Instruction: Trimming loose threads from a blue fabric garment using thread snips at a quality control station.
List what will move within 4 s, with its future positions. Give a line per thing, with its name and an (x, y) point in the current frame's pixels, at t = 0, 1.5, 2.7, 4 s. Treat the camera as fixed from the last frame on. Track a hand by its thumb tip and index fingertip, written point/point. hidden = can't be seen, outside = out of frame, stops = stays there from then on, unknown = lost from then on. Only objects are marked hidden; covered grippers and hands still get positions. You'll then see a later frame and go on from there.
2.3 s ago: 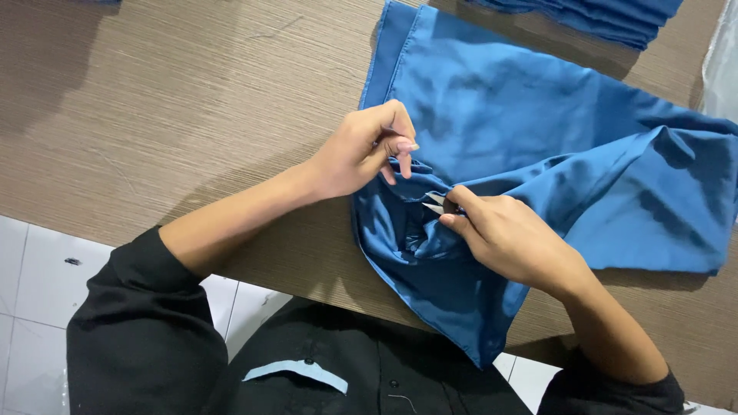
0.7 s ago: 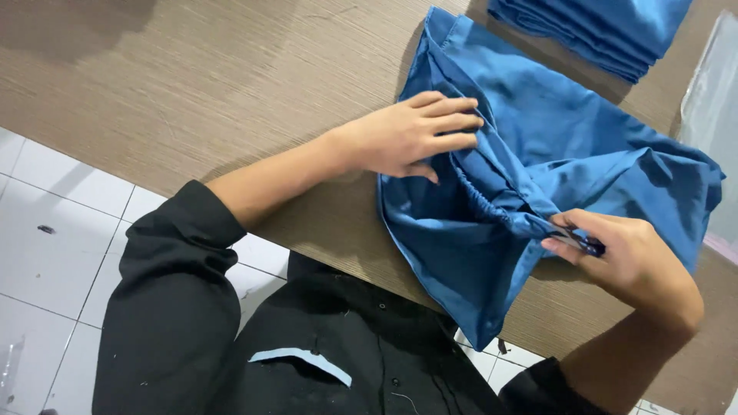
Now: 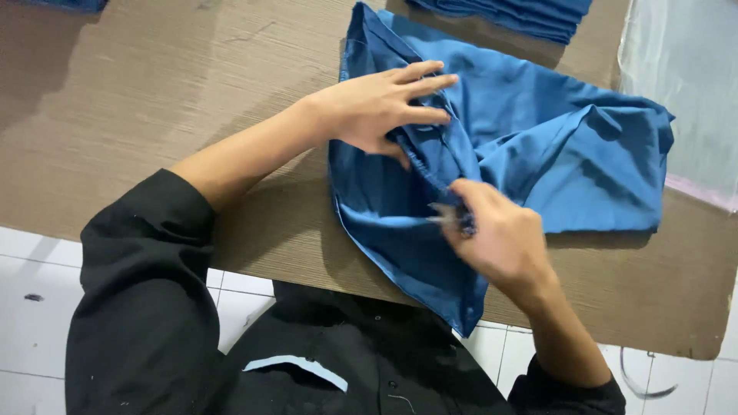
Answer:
blue satin garment: (484, 167) (511, 140) (521, 127) (520, 135)
blue-handled thread snips: (457, 218) (467, 95) (450, 67) (469, 28)
left hand: (405, 165)/(444, 121) (440, 47)/(453, 19) (459, 4)/(450, 6) outside
right hand: (447, 222)/(451, 186) (460, 88)/(465, 59) (446, 80)/(455, 74) (460, 28)/(469, 19)

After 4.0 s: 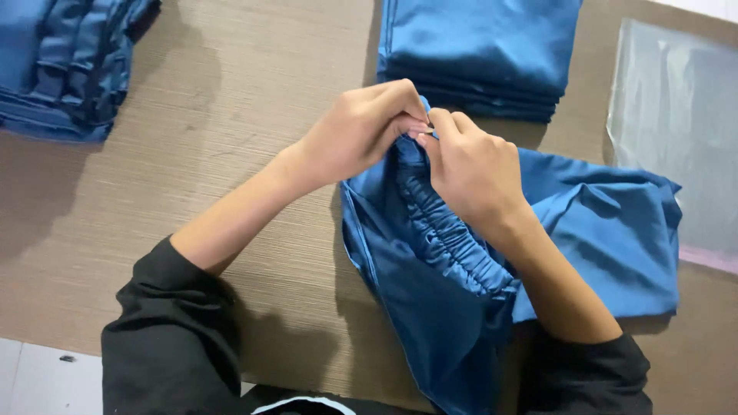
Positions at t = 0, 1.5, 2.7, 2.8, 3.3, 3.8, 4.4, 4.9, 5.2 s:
blue-handled thread snips: (434, 133) (357, 242) (356, 249) (361, 245) (474, 138) (428, 142) (427, 139) (427, 137) (445, 125)
left hand: (421, 116)/(415, 121) (361, 152)/(375, 137) (430, 151)/(427, 145) (428, 148)/(424, 147) (424, 129)/(418, 127) (418, 120)/(421, 124) (420, 119)/(415, 119) (417, 113)/(411, 113) (384, 85)/(391, 91)
right hand: (423, 136)/(434, 122) (375, 228)/(362, 204) (384, 234)/(358, 212) (388, 234)/(361, 204) (457, 152)/(472, 129) (428, 154)/(443, 150) (433, 147)/(437, 147) (434, 146)/(437, 145) (442, 139)/(459, 141)

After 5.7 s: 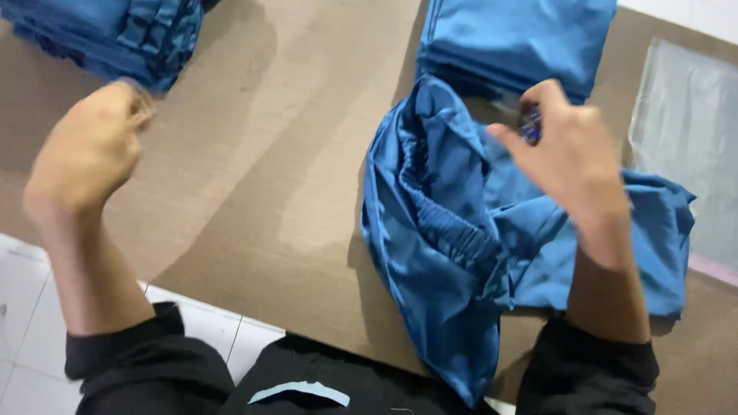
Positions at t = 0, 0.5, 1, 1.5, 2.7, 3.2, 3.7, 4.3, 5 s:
blue satin garment: (490, 231) (490, 231) (490, 231) (503, 235) (459, 241) (470, 208) (470, 188) (502, 176) (446, 189)
blue-handled thread snips: (528, 121) (548, 205) (516, 299) (492, 329) (673, 352) hidden hidden (677, 363) (677, 363)
left hand: (126, 129)/(151, 117) (298, 178)/(284, 126) (276, 224)/(241, 195) (388, 311)/(443, 269) (360, 315)/(362, 277) (321, 116)/(322, 108) (491, 316)/(504, 310) (609, 251)/(625, 241) unknown
right hand: (490, 133)/(524, 108) (514, 218)/(536, 196) (490, 314)/(507, 289) (461, 334)/(463, 305) (669, 372)/(681, 368) (657, 300)/(679, 285) (623, 239)/(678, 229) (617, 167)/(621, 138) unknown

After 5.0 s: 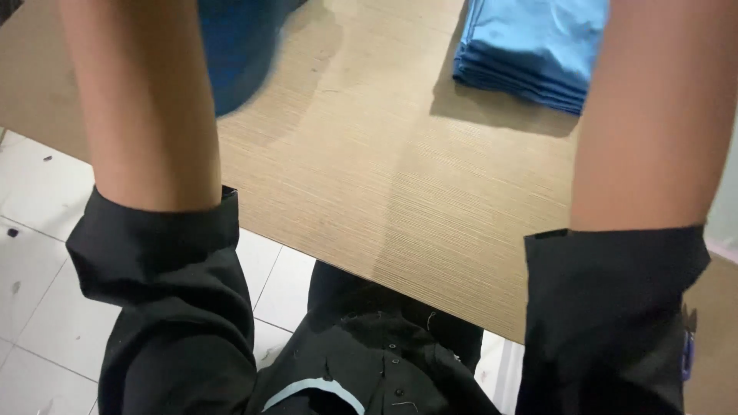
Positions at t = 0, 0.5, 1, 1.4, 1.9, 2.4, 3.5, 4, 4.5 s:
blue satin garment: (473, 174) (443, 183) (464, 202) (470, 198) (481, 198) (482, 198) (475, 198) (484, 202) (480, 203)

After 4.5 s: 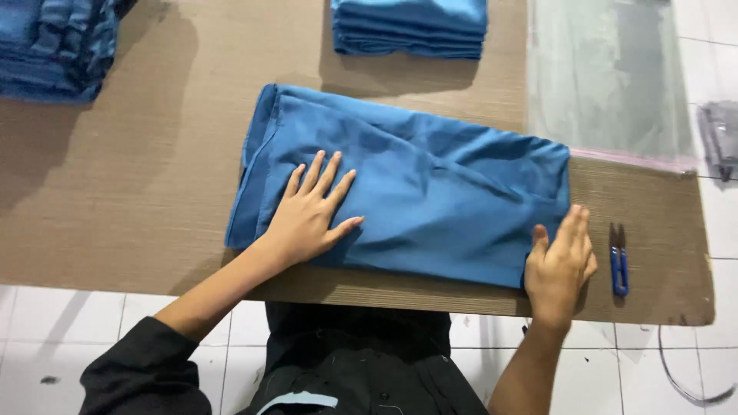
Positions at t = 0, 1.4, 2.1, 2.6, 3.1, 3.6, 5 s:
blue satin garment: (404, 190) (341, 166) (344, 181) (327, 180) (328, 184) (325, 178) (307, 166)
left hand: (363, 221)/(357, 171) (262, 143)/(275, 127) (288, 200)/(257, 183) (243, 189)/(244, 195) (252, 198)/(230, 174) (313, 169)/(279, 132) (279, 129)/(257, 96)
right hand: (538, 228)/(572, 207) (314, 237)/(320, 191) (330, 116)/(325, 99) (277, 99)/(271, 85) (261, 107)/(249, 73) (373, 103)/(383, 92) (387, 250)/(393, 220)

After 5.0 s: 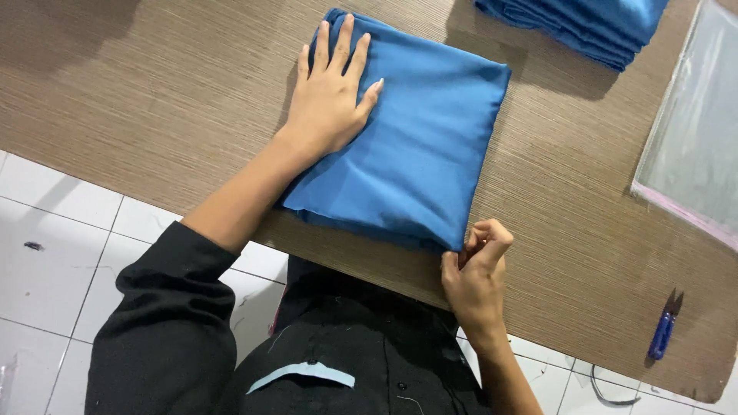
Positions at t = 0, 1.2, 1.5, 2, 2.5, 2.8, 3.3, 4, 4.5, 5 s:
blue satin garment: (398, 136) (387, 145) (392, 148) (389, 142) (391, 143) (424, 139) (486, 140) (486, 159) (498, 152) outside
left hand: (381, 83)/(366, 33) (380, 239)/(361, 164) (357, 168)/(329, 122) (314, 133)/(273, 116) (316, 122)/(278, 121) (356, 126)/(326, 118) (449, 119)/(406, 94) (438, 138)/(409, 111) (493, 127)/(456, 82) outside
right hand: (453, 252)/(477, 228) (439, 254)/(439, 218) (427, 131)/(457, 77) (464, 123)/(489, 88) (477, 140)/(495, 106) (512, 126)/(524, 96) (570, 142)/(584, 112) (553, 173)/(558, 152) (564, 165)/(568, 136) outside

